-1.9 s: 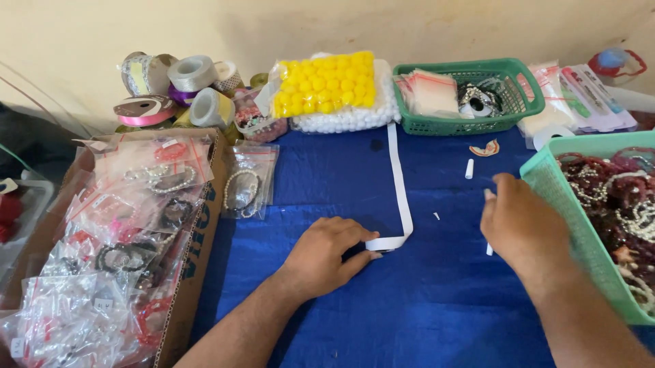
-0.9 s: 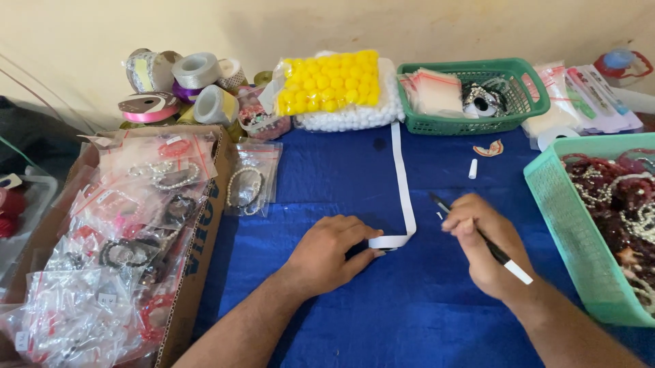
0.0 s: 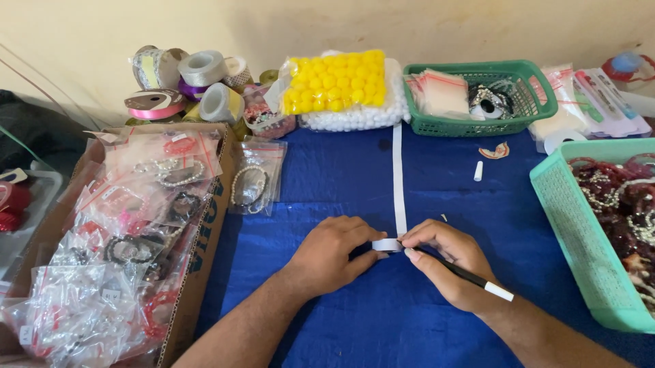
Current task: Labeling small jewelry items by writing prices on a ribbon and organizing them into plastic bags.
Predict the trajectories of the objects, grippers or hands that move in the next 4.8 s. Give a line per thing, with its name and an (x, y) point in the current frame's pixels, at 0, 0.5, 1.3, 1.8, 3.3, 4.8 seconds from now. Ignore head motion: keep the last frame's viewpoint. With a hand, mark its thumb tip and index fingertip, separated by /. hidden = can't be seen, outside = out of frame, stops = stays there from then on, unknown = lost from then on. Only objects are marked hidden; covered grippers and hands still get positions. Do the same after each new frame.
right hand: (414, 255)/(406, 248) (415, 256)/(407, 245) (413, 257)/(410, 253) (415, 259)/(412, 255) (407, 261)/(407, 253) (469, 209)/(470, 193)

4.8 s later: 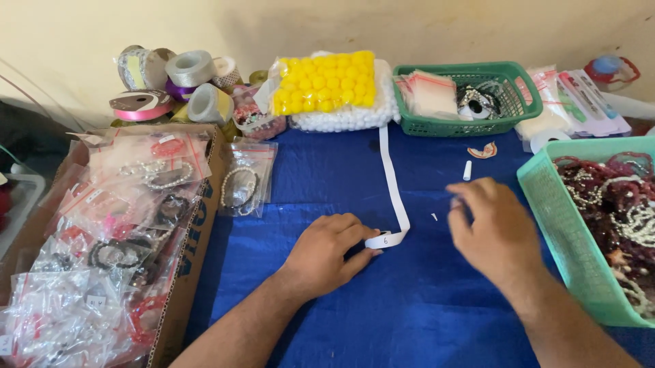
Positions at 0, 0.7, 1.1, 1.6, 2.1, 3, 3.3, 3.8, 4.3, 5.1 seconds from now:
white label tape roll: (379, 241) (379, 231) (379, 225) (377, 231) (372, 234) (375, 212) stops
clear zip bag with black and white bead bracelet: (244, 182) (244, 182) (244, 182) (244, 182) (244, 182) (244, 182) (244, 182) (268, 167) (379, 255) (380, 273)
small white price sticker: hidden hidden hidden (400, 206) (401, 200) (402, 188) (392, 199) (393, 239) (397, 240) (383, 245)
left hand: (373, 257)/(375, 236) (376, 250)/(379, 227) (374, 242)/(381, 222) (368, 251)/(378, 233) (365, 253)/(371, 239) (363, 236)/(370, 205) (312, 195)/(302, 169) (279, 177)/(273, 176) (365, 239)/(366, 235) (377, 250)/(381, 252)
right hand: (454, 207)/(454, 191) (385, 244)/(395, 225) (393, 239)/(399, 230) (405, 237)/(407, 208) (403, 241)/(394, 207) (415, 228)/(409, 191) (404, 240)/(398, 204) (393, 244)/(394, 213) (406, 245)/(406, 238) (396, 244)/(405, 227)

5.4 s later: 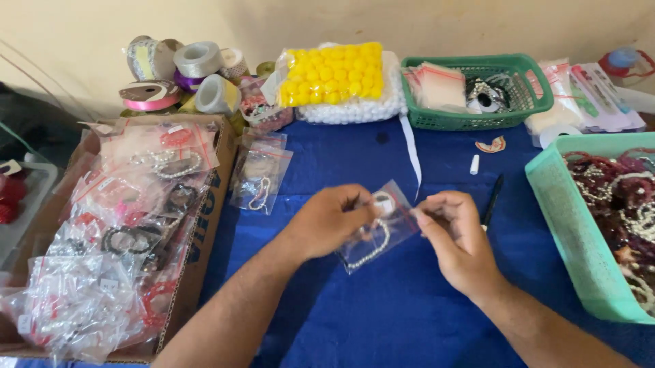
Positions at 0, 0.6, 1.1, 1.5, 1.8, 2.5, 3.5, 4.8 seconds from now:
white label tape roll: (383, 201) (383, 201) (383, 201) (381, 209) (384, 235) stops
black marker with white end: (492, 203) (492, 203) (486, 223) (482, 234) (418, 237) (428, 239) (446, 237) (450, 260)
clear zip bag with black and white bead bracelet: (374, 231) (156, 136) (159, 165) stops
small white price sticker: (384, 208) (262, 167) (166, 135) stops
left hand: (380, 210)/(375, 219) (162, 143)/(152, 135) (356, 191)/(367, 177) (377, 226)/(378, 212) (384, 249)/(381, 232) stops
right hand: (422, 220)/(430, 202) (440, 208)/(447, 197) (472, 192)/(504, 171) (483, 198)/(485, 188) (408, 254)/(401, 221) (413, 252)/(413, 229) (419, 246)/(431, 216) (409, 248)/(410, 244)

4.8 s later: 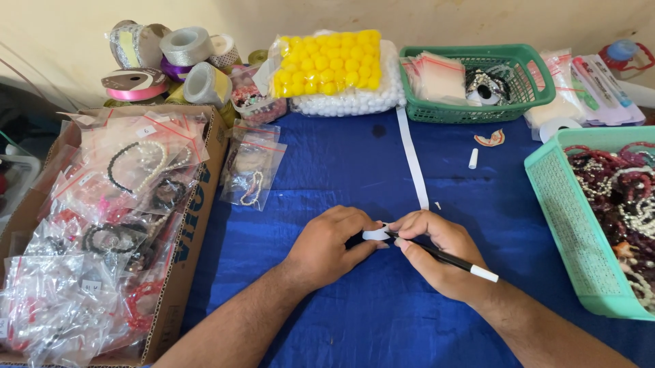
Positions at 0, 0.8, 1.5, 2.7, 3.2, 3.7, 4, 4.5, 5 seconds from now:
white label tape roll: (376, 233) (375, 232) (375, 230) (379, 226) (380, 220) (379, 218) (374, 212) stops
black marker with white end: (444, 257) (442, 258) (476, 232) (501, 202) stops
clear zip bag with small pearl bracelet: (253, 175) (253, 175) (253, 175) (253, 175) (253, 175) (253, 175) (253, 175) (253, 175) (282, 163)
small white price sticker: hidden hidden hidden hidden hidden hidden (394, 217) (409, 213) (401, 221)
left hand: (379, 247)/(376, 228) (378, 246)/(375, 229) (379, 246)/(375, 227) (374, 247)/(379, 225) (373, 241)/(383, 217) (374, 238)/(383, 216) (367, 233)/(378, 212) (315, 190)/(308, 166) (288, 165)/(281, 167)
right hand: (403, 244)/(404, 240) (402, 247)/(404, 243) (443, 199)/(449, 186) (385, 236)/(393, 223) (389, 232)/(395, 219) (391, 231)/(400, 227) (397, 231)/(404, 225) (403, 224)/(417, 218) (400, 230)/(407, 217)

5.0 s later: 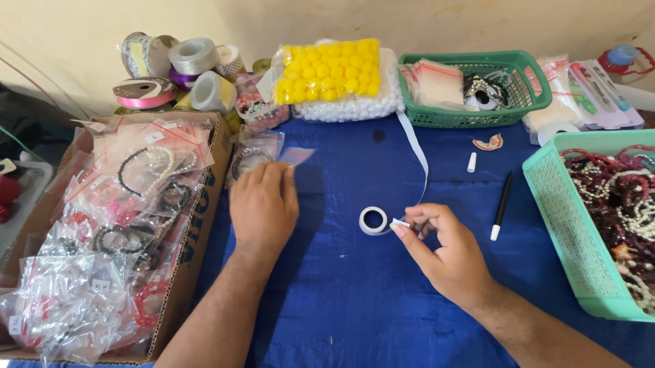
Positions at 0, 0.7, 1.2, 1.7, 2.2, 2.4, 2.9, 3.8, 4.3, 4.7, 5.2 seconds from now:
black marker with white end: (501, 205) (501, 205) (501, 205) (501, 205) (501, 205) (501, 205) (501, 205) (492, 231) (442, 210) (419, 214) (411, 222)
clear zip bag with small pearl bracelet: (283, 167) (369, 266) (378, 270) (384, 267) (338, 212) (218, 158) (123, 170) (106, 185) stops
small white price sticker: (400, 224) (389, 243) (388, 245) (393, 245) (356, 194) (233, 131) (178, 151) (88, 184) stops
left hand: (290, 169)/(283, 171) (370, 239)/(382, 248) (374, 248)/(386, 249) (378, 253)/(382, 255) (350, 203)/(348, 197) (234, 139)/(235, 150) (127, 183)/(120, 164) (362, 247)/(366, 227) (368, 243)/(362, 229) (368, 244)/(363, 231) (370, 251)/(367, 230)
right hand: (399, 233)/(407, 220) (402, 245)/(397, 244) (399, 249)/(398, 244) (406, 239)/(408, 228) (409, 228)/(416, 209) (411, 228)/(416, 209) (407, 226)/(410, 212) (490, 189)/(509, 179) (439, 220)/(440, 209) (413, 233)/(403, 217) (396, 246)/(395, 224)

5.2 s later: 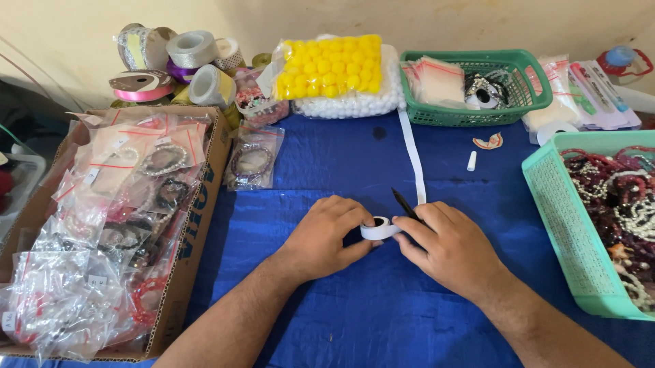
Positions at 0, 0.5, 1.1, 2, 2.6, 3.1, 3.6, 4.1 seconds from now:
black marker with white end: (414, 219) (419, 213) (429, 229) (440, 256) stops
right hand: (399, 242)/(398, 221) (408, 236)/(407, 218) (403, 280)/(422, 216) (405, 244)/(400, 234) stops

